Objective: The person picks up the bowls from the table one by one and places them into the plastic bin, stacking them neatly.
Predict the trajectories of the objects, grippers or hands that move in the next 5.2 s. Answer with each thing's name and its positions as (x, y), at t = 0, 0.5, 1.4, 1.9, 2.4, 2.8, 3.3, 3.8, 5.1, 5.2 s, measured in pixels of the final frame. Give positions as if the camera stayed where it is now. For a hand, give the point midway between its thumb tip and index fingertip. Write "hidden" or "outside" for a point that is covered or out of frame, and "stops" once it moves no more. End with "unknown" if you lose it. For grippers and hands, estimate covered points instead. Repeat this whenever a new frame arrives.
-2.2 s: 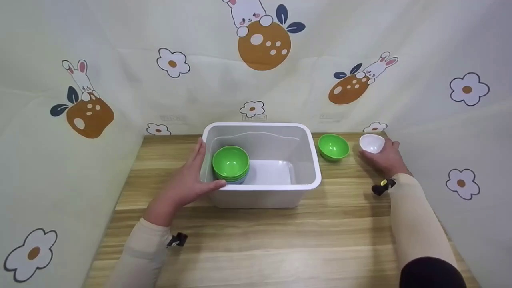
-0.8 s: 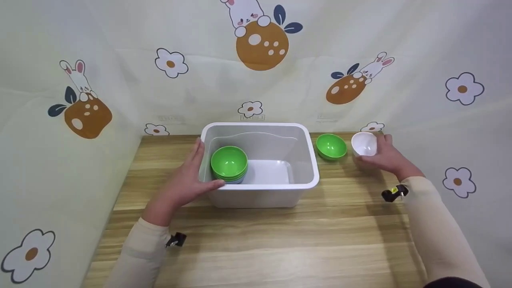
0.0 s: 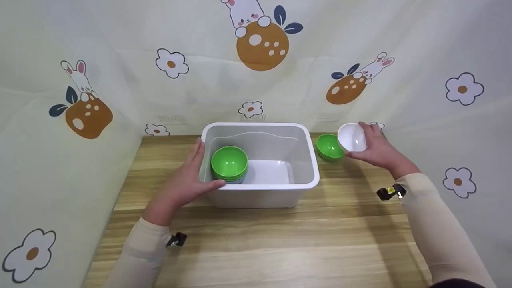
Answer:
small white bowl: (352, 138) (346, 131) (330, 130) (320, 130) (302, 130) (285, 131) (270, 133) (257, 132) (233, 144) (232, 146)
right hand: (349, 141) (342, 134) (326, 133) (315, 134) (297, 134) (280, 136) (264, 138) (252, 138) (229, 149) (227, 151)

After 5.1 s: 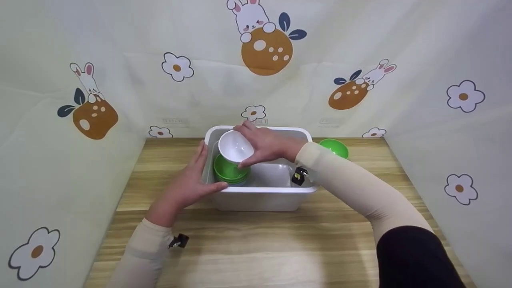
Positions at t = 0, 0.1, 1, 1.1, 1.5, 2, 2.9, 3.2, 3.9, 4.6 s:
small white bowl: (236, 147) (235, 149) (230, 160) stops
right hand: (232, 151) (230, 154) (226, 165) (227, 165) (226, 166) (227, 167) (233, 161) (248, 156) (306, 152) (329, 157)

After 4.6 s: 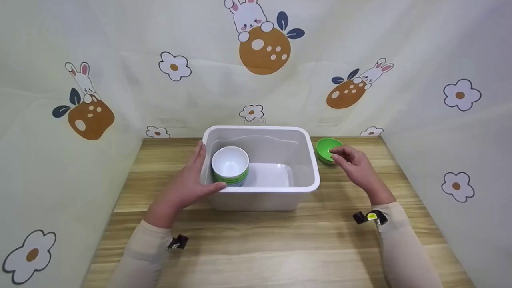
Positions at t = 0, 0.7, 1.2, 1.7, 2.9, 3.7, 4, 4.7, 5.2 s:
small green bowl: (329, 150) (329, 150) (329, 150) (330, 149) (330, 149) (333, 149) (333, 146) (335, 137) (334, 131)
right hand: (328, 156) (337, 153) (333, 154) (328, 152) (327, 153) (330, 152) (330, 150) (331, 139) (331, 133)

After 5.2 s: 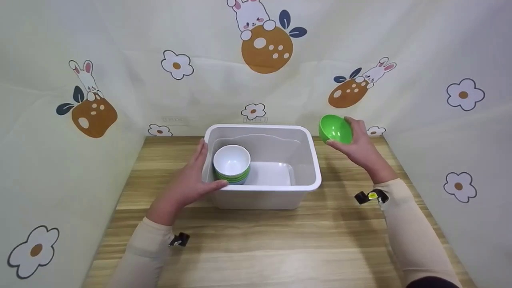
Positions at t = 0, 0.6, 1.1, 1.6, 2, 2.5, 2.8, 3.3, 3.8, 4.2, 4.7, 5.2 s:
small green bowl: (335, 130) (328, 127) (318, 127) (307, 128) (296, 130) (282, 133) (273, 134) (259, 135) (247, 136) (236, 136) (232, 139) (231, 148)
right hand: (333, 132) (325, 130) (315, 130) (303, 131) (293, 134) (280, 136) (270, 137) (255, 138) (244, 140) (234, 139) (229, 143) (227, 152)

